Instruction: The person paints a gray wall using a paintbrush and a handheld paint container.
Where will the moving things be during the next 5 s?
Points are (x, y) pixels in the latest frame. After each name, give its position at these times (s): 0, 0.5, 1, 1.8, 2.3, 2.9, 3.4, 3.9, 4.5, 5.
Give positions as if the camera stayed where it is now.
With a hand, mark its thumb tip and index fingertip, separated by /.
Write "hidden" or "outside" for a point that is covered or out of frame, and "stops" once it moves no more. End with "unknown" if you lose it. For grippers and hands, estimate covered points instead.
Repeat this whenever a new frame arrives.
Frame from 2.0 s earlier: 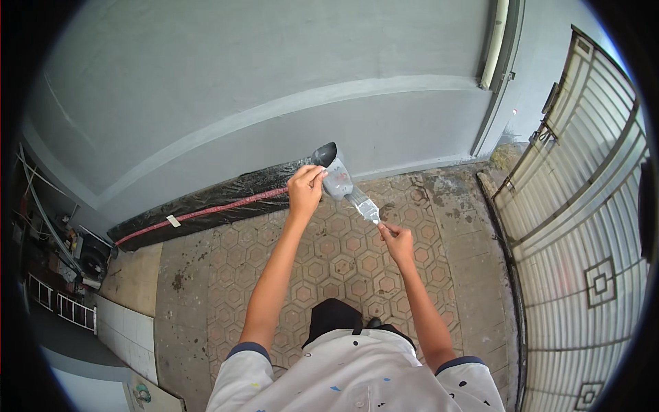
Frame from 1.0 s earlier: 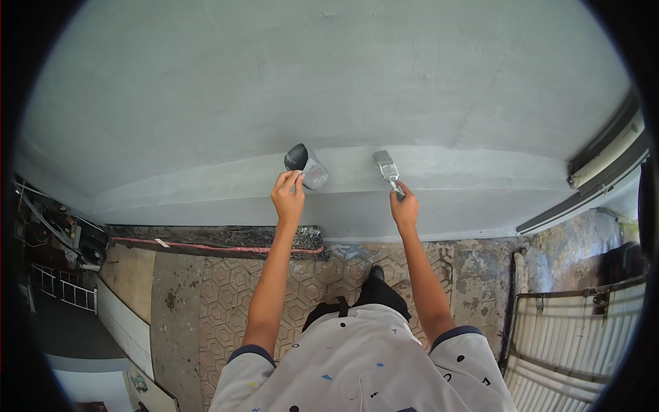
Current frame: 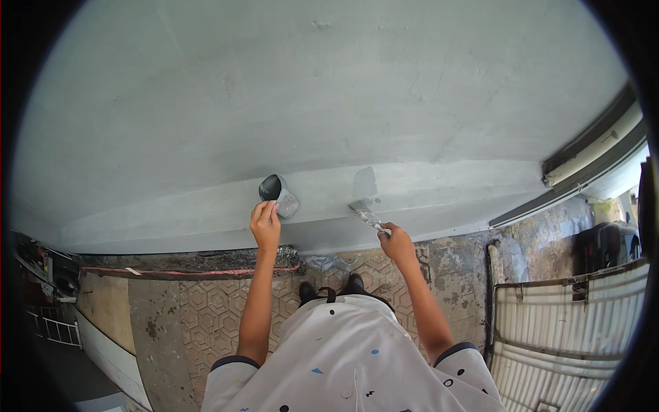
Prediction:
paintbrush: (372, 220) (386, 188) (406, 170) (460, 179) (348, 203) (460, 185) (345, 202) (437, 192) (366, 192) (439, 179)
left hand: (275, 207)/(273, 201) (286, 213)/(284, 208) (288, 213)/(286, 208) (282, 215)/(280, 209) (282, 214)/(280, 209) (282, 215)/(280, 209) (286, 215)/(285, 209) (288, 212)/(279, 203) (294, 210)/(270, 198) (291, 210)/(273, 199)
right hand: (381, 234)/(385, 224) (399, 188)/(404, 195) (411, 179)/(412, 180) (462, 182)/(464, 181) (359, 208)/(364, 207) (460, 186)/(463, 185) (361, 205)/(366, 203) (446, 193)/(452, 192) (376, 199)/(380, 199) (450, 182)/(455, 181)

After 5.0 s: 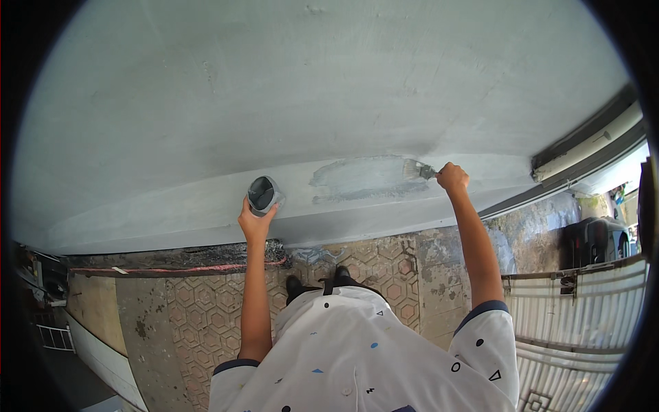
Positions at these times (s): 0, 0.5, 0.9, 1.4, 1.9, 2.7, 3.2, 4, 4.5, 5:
gray plastic paint container: (265, 196) (263, 196) (226, 201) (217, 203) (220, 203) (191, 201) (160, 200) (212, 194) (197, 200) (185, 209)
paintbrush: (426, 172) (388, 169) (283, 184) (387, 180) (318, 197) (263, 193) (275, 203) (327, 202) (318, 197) (267, 198)
left hand: (275, 205)/(256, 193) (273, 204)/(255, 195) (238, 209)/(218, 200) (227, 210)/(209, 198) (229, 213)/(211, 199) (199, 208)/(183, 198) (166, 206)/(157, 198) (223, 200)/(204, 192) (207, 205)/(190, 197) (194, 214)/(177, 207)
right hand: (437, 176)/(443, 174) (381, 181)/(380, 184) (298, 187)/(304, 186) (392, 184)/(400, 183) (331, 200)/(338, 199) (271, 191)/(276, 188) (287, 202)/(294, 200) (342, 208)/(347, 207) (333, 201)/(339, 200) (279, 199)/(285, 197)

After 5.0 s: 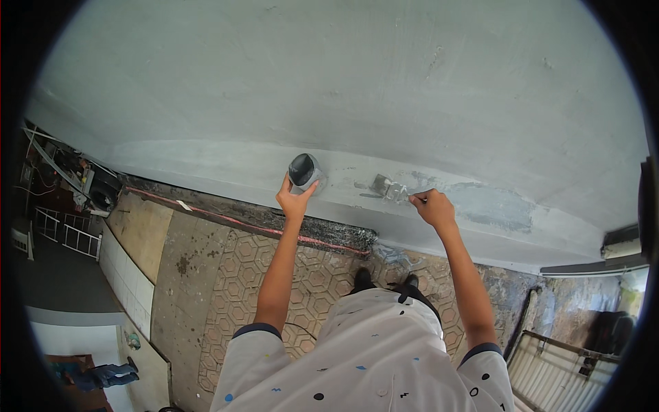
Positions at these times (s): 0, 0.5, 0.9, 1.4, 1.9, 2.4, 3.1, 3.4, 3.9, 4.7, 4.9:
gray plastic paint container: (305, 174) (279, 177) (282, 175) (283, 173) (282, 174) (280, 174) (278, 174) (279, 175) (274, 180) (306, 238) (322, 236)
paintbrush: (397, 193) (346, 185) (423, 202) (344, 173) (405, 194) (409, 198) (405, 191) (479, 222) (397, 182) (517, 222) (515, 209)
left hand: (315, 182)/(296, 169) (289, 181)/(270, 172) (291, 182)/(274, 172) (291, 181)/(275, 171) (292, 180)/(274, 169) (289, 181)/(274, 171) (287, 181)/(272, 171) (286, 181)/(271, 170) (282, 186)/(265, 177) (312, 244)/(293, 233) (328, 244)/(309, 232)
right hand: (411, 198)/(414, 198) (359, 188)/(367, 186) (436, 207)/(439, 206) (358, 178)/(363, 179) (419, 202)/(422, 201) (422, 206)/(425, 201) (431, 204)/(417, 193) (490, 237)/(488, 226) (400, 192)/(401, 190) (525, 221)/(529, 221) (525, 218)/(526, 224)

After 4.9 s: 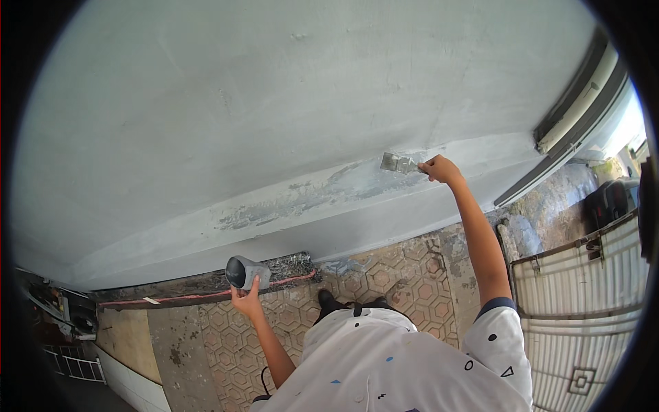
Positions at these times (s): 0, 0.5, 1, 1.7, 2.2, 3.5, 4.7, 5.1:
gray plastic paint container: (247, 273) (280, 276) (328, 249) (351, 236) (351, 241) (267, 208) (209, 258) (217, 257)
paintbrush: (407, 166) (395, 189) (448, 228) (431, 225) (393, 227) (343, 170) (385, 184) (310, 213)
left hand: (254, 278)/(236, 274) (290, 284)/(270, 276) (331, 263)/(310, 241) (350, 254)/(342, 225) (354, 258)/(343, 231) (278, 217)/(253, 210) (217, 261)/(196, 261) (224, 260)/(203, 260)
right hand: (421, 167)/(428, 172) (415, 200)/(413, 195) (453, 228)/(457, 223) (459, 212)/(460, 205) (392, 221)/(396, 213) (364, 161)/(367, 161) (397, 176)/(400, 176) (311, 219)/(311, 215)

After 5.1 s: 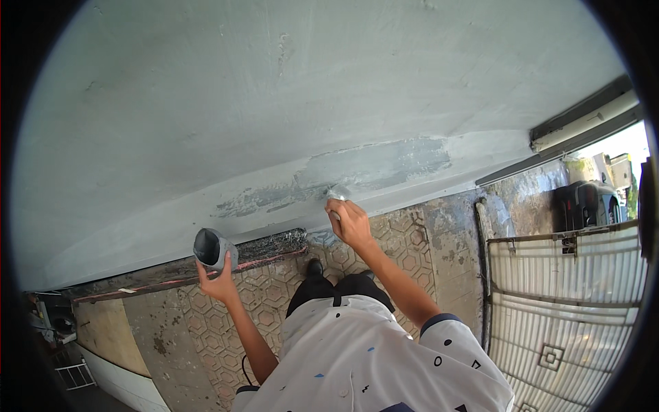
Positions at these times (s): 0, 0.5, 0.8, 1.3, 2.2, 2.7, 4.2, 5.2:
gray plastic paint container: (214, 250) (217, 250) (235, 248) (306, 245) (393, 183) (403, 186) (382, 178) (366, 198)
paintbrush: (336, 199) (462, 169) (409, 176) (481, 162) (467, 174) (449, 174) (426, 156) (429, 166)
left hand: (224, 254)/(197, 255) (227, 254)/(199, 256) (247, 253)/(214, 257) (319, 252)/(286, 250) (391, 200)/(385, 175) (398, 204)/(397, 177) (387, 193)/(369, 173) (373, 210)/(352, 195)
right hand: (336, 205)/(338, 202) (467, 163)/(470, 162) (402, 183)/(403, 178) (487, 159)/(490, 159) (483, 163)/(487, 163) (452, 163)/(456, 162) (423, 170)/(427, 165) (439, 159)/(442, 158)

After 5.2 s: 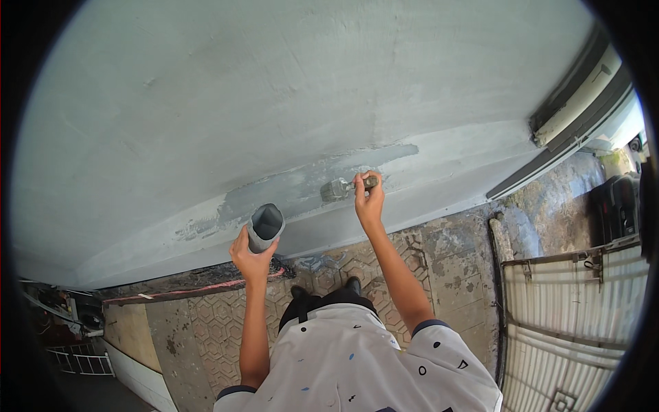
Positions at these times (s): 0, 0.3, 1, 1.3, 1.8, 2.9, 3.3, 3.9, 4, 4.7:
gray plastic paint container: (265, 228) (254, 236) (240, 247) (242, 246) (241, 242) (237, 253) (260, 237) (274, 227) (276, 227) (294, 211)
paintbrush: (348, 187) (427, 170) (401, 189) (399, 183) (397, 183) (442, 158) (340, 192) (319, 206) (306, 210) (336, 196)
left hand: (275, 239)/(246, 225) (266, 246)/(238, 233) (252, 256)/(224, 247) (254, 255)/(225, 246) (254, 253)/(223, 243) (248, 261)/(220, 254) (267, 252)/(241, 236) (277, 245)/(261, 219) (279, 246)/(263, 219) (296, 230)/(281, 202)
right hand: (361, 178)/(365, 176) (429, 161)/(432, 160) (415, 185)/(418, 185) (397, 189)/(397, 185) (407, 178)/(411, 177) (438, 159)/(441, 157) (349, 193)/(354, 192) (342, 185)/(349, 182) (320, 191)/(326, 189) (357, 179)/(364, 178)

